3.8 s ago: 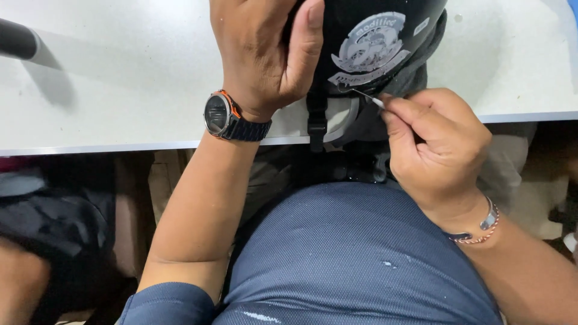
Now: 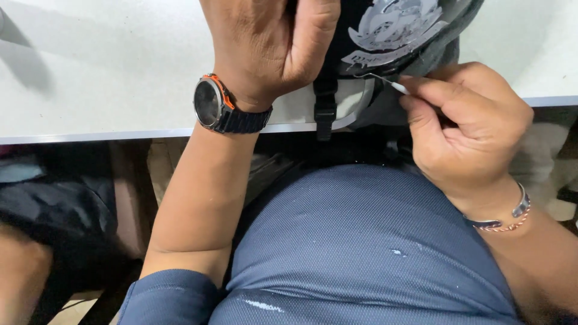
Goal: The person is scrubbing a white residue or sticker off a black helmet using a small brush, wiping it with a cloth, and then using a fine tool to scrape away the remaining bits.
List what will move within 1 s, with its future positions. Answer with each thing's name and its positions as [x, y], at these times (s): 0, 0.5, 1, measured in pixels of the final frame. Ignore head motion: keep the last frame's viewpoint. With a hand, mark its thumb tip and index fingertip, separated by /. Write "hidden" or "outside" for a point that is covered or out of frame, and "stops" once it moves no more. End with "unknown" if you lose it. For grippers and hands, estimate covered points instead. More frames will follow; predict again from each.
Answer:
thin metal hook pick with white handle: [394, 85] [388, 84] [464, 67]
right hand: [405, 84]/[405, 88] [404, 85]/[403, 84] [460, 82]/[463, 59]

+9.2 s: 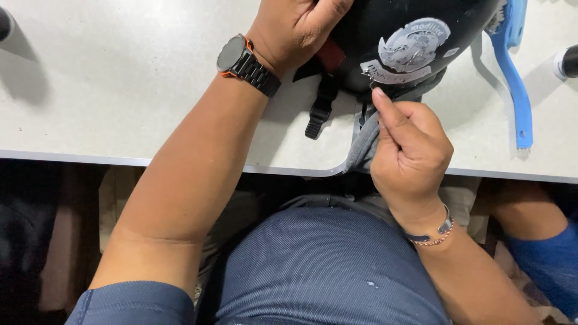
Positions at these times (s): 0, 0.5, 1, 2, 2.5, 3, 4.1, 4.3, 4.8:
thin metal hook pick with white handle: [374, 87] [372, 85] [361, 93] [374, 105] [373, 106] [376, 103] [376, 112] [383, 114] [379, 103]
right hand: [388, 111]/[377, 94] [383, 107]/[376, 92] [380, 118]/[369, 101] [391, 129]/[382, 112] [389, 129]/[381, 112] [390, 129]/[384, 110] [386, 131]/[381, 115] [391, 130]/[388, 113] [388, 119]/[382, 101]

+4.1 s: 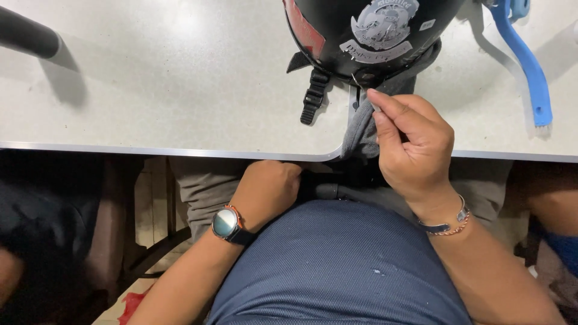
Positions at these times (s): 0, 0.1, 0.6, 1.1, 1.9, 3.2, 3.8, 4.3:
thin metal hook pick with white handle: [368, 92] [372, 93] [368, 83] [368, 83] [368, 85] [420, 74] [426, 68] [422, 67]
black helmet with white sticker: [370, 34] [370, 34] [370, 34] [377, 29] [386, 27] [382, 17] [382, 23] [380, 26]
left hand: [292, 174]/[286, 186] [304, 178]/[292, 183] [304, 183]/[298, 183] [341, 70]/outside [352, 78]/outside [349, 74]/outside [348, 75]/outside [347, 74]/outside
right hand: [379, 111]/[372, 94] [382, 108]/[377, 92] [379, 98]/[370, 80] [377, 95]/[367, 78] [375, 91]/[372, 82] [431, 80]/[426, 77] [437, 74]/[429, 76] [436, 72]/[426, 74]

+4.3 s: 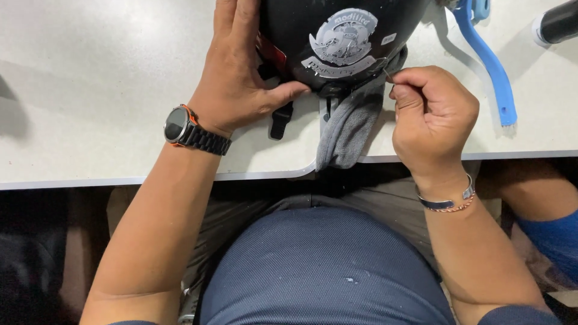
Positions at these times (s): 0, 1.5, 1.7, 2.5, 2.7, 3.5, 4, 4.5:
black helmet with white sticker: [341, 38] [337, 45] stops

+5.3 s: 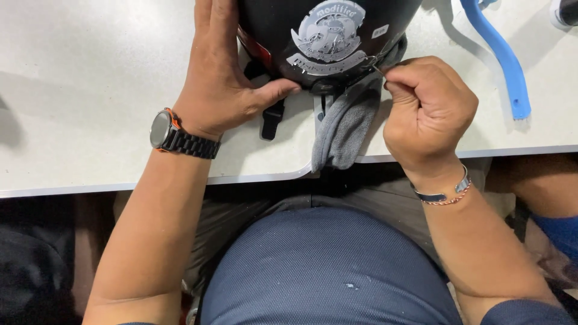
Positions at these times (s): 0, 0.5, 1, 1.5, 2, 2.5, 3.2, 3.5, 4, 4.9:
thin metal hook pick with white handle: [380, 72] [381, 72] [383, 69] [391, 63] [390, 62] [385, 64] [382, 64] [381, 65] [371, 69] [379, 66]
right hand: [398, 67]/[390, 80] [396, 66]/[389, 79] [400, 65]/[390, 78] [404, 63]/[395, 74] [401, 61]/[394, 76] [401, 60]/[392, 73] [399, 58]/[390, 70] [398, 56]/[391, 68] [396, 60]/[383, 74] [399, 56]/[392, 73]

